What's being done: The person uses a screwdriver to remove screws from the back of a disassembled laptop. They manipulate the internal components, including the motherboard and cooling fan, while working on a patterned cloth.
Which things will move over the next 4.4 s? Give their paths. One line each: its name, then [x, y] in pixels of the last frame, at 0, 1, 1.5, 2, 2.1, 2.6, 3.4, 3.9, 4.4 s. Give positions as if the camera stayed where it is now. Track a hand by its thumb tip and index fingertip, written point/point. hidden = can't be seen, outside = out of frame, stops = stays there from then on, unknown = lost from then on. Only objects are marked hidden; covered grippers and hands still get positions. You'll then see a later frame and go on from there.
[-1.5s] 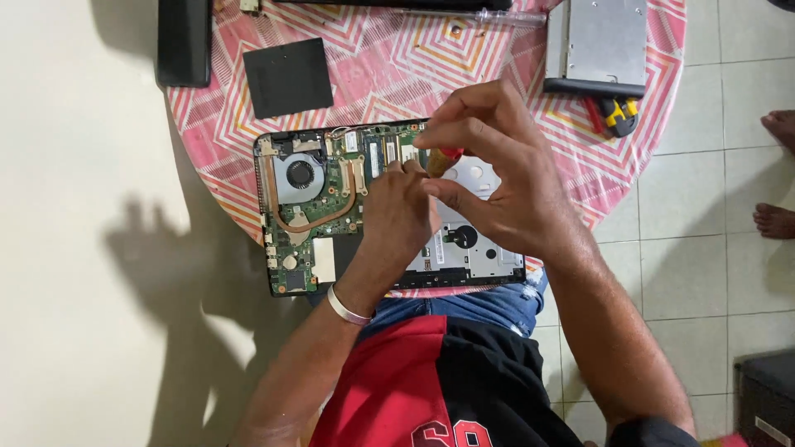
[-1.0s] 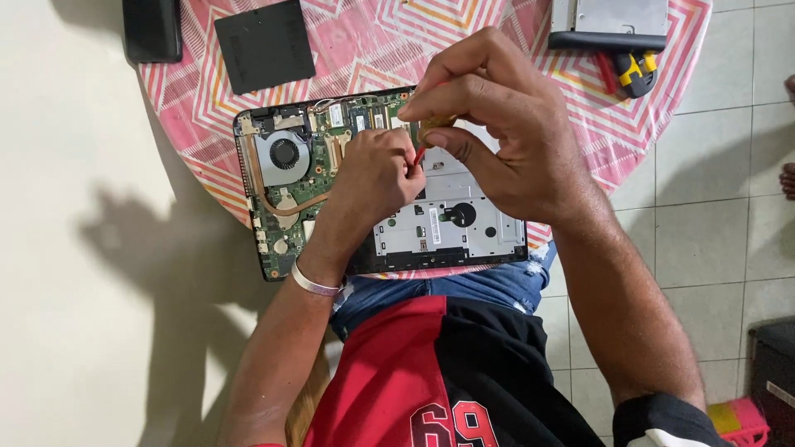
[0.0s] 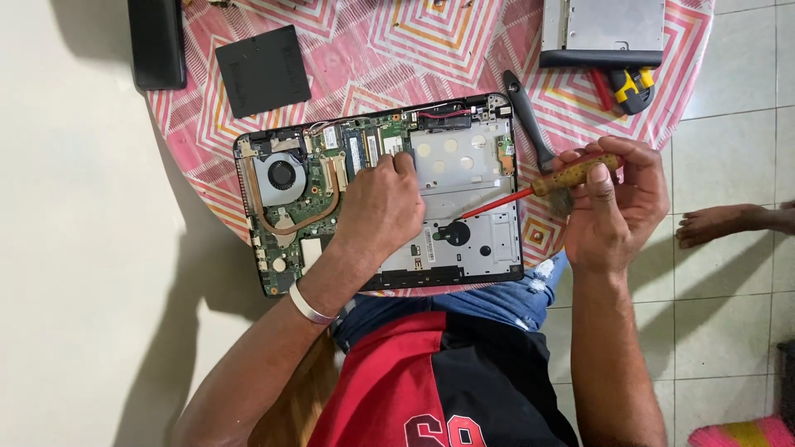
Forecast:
screwdriver with yellow handle and red shaft: [547, 185] [554, 176] [552, 175] [553, 170] [553, 166] [422, 173] [412, 169] [417, 166] [403, 162]
left hand: [413, 191]/[401, 168] [403, 191]/[394, 184] [404, 191]/[405, 189] [410, 186]/[401, 173] [409, 190]/[401, 179] [419, 190]/[428, 171] [410, 188]/[416, 174] [425, 180]/[411, 157] [434, 175]/[396, 153]
right hand: [595, 168]/[606, 148] [608, 153]/[609, 136] [606, 150]/[607, 133] [604, 149]/[620, 123] [604, 146]/[621, 118] [414, 184]/[408, 150] [387, 186]/[382, 142] [371, 182]/[366, 155] [384, 177]/[368, 155]

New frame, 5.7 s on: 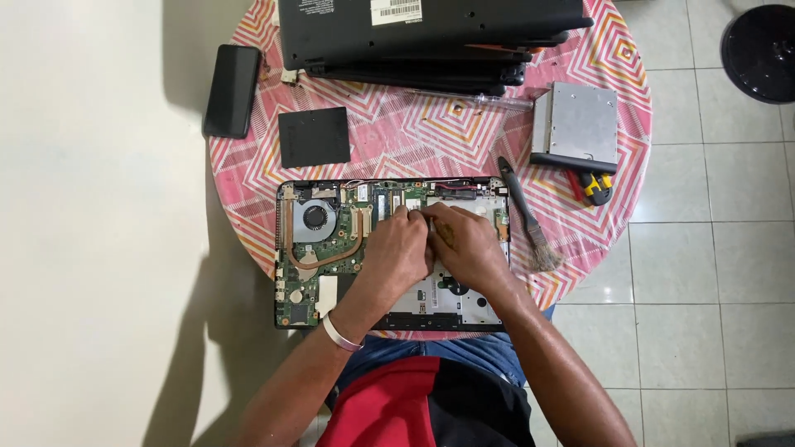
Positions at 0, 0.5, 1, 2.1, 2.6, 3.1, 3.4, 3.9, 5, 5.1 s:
screwdriver with yellow handle and red shaft: [445, 236] [453, 232] [451, 233] [450, 239] [452, 235] [452, 236] stops
left hand: [419, 247]/[415, 226] [421, 243]/[420, 225] [418, 248]/[416, 230] [413, 246]/[410, 238] [407, 227]/[402, 229] [406, 147]/[402, 152] [390, 149]/[392, 148] [302, 266]/[280, 238] [349, 266]/[336, 244] [344, 250]/[339, 241]

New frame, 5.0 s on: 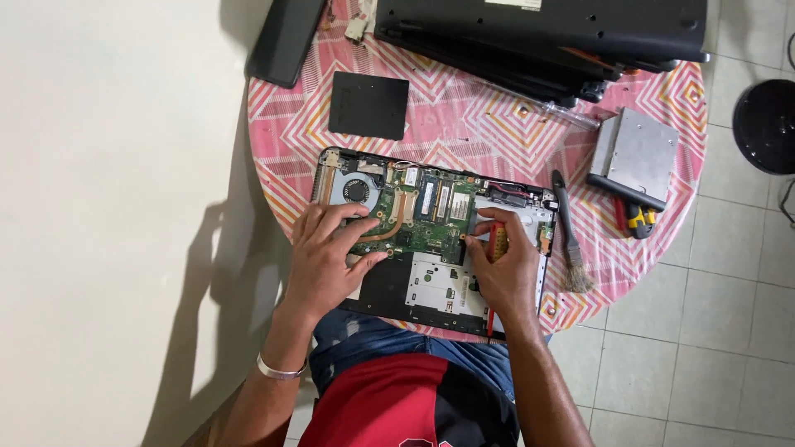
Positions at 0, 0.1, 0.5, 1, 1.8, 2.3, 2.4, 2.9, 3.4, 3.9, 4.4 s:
left hand: [383, 251]/[375, 225] [382, 233]/[378, 223] [393, 215]/[385, 222] [319, 256]/[309, 222] [345, 277]/[306, 231] [327, 305]/[296, 261] [326, 319]/[293, 270] [337, 312]/[293, 273] [339, 303]/[291, 271] [339, 309]/[293, 262] [338, 310]/[304, 259]

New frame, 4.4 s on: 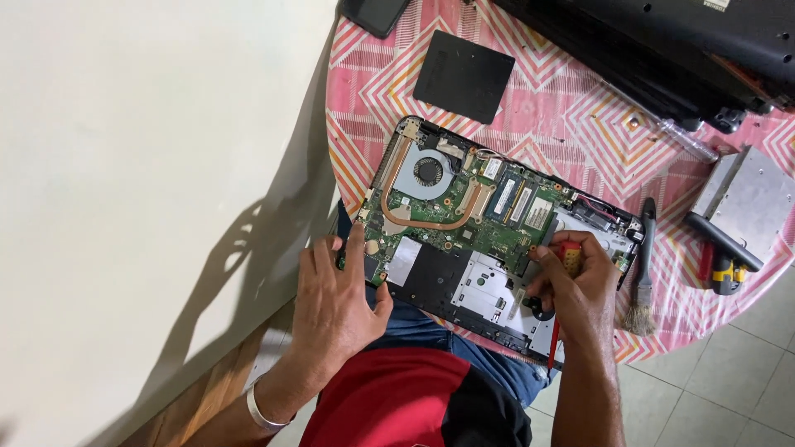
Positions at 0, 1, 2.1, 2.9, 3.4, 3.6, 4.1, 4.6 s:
screwdriver with yellow handle and red shaft: [569, 264] [569, 262] [571, 263] [395, 200] [375, 180] [376, 181] [368, 181] [364, 184]
left hand: [382, 290]/[359, 229] [380, 284]/[370, 240] [385, 286]/[342, 239] [357, 235]/[348, 188] [377, 209]/[374, 179] [376, 206]/[375, 184] [365, 196]/[363, 190] [373, 200]/[367, 192]
right hand: [546, 247]/[551, 239] [543, 247]/[545, 239] [543, 247]/[545, 237] [380, 209]/[375, 180] [353, 202]/[336, 165] [355, 204]/[335, 168] [350, 202]/[330, 170] [339, 199]/[341, 174]

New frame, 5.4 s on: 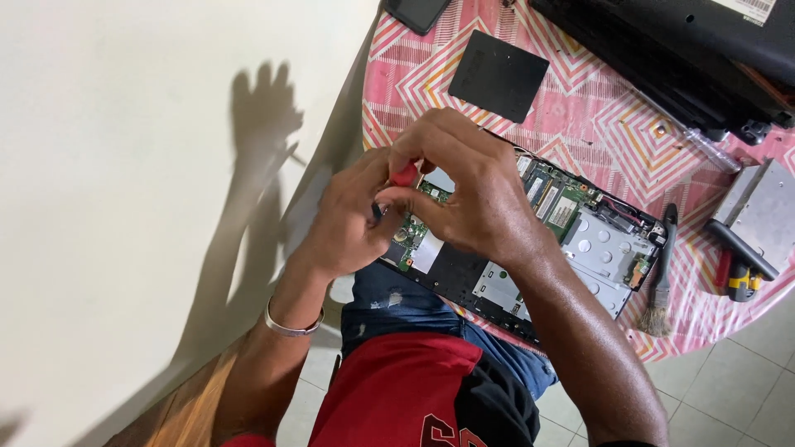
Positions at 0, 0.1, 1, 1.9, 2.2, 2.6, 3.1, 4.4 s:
screwdriver with yellow handle and red shaft: [401, 176] [404, 176] [403, 161] [391, 152] [422, 144] [382, 181] [377, 168] [635, 293]
left hand: [409, 196]/[414, 180] [412, 185]/[414, 168] [280, 74]/[263, 55] [389, 193]/[402, 182] [379, 192]/[392, 183] [387, 201]/[388, 187] [402, 199]/[392, 198] [397, 198]/[387, 197]
right hand: [372, 197]/[393, 170] [387, 185]/[384, 184] [386, 174]/[403, 151] [418, 191]/[395, 147] [409, 197]/[406, 152] [382, 223]/[380, 178] [376, 199]/[384, 163] [695, 300]/[715, 292]

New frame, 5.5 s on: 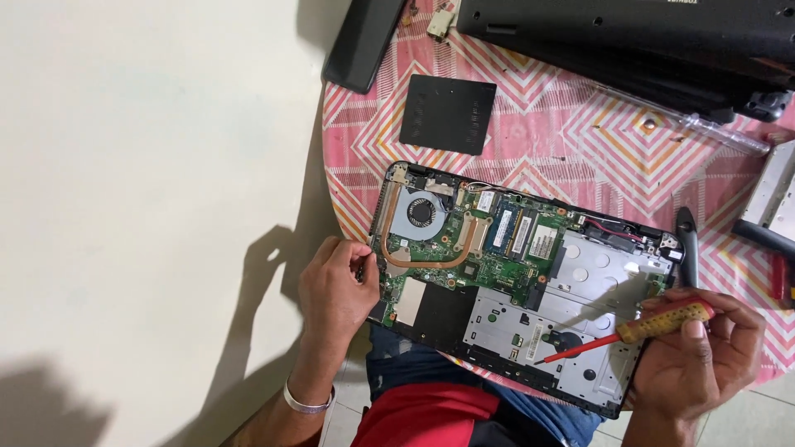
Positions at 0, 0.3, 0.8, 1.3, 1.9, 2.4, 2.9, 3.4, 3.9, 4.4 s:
right hand: [694, 323]/[710, 304] [689, 323]/[705, 300] [687, 321]/[698, 299] [686, 325]/[694, 300] [688, 321]/[700, 301] [686, 322]/[700, 299] [684, 323]/[698, 301] [686, 323]/[703, 300] [686, 323]/[699, 300] [687, 321]/[705, 303]

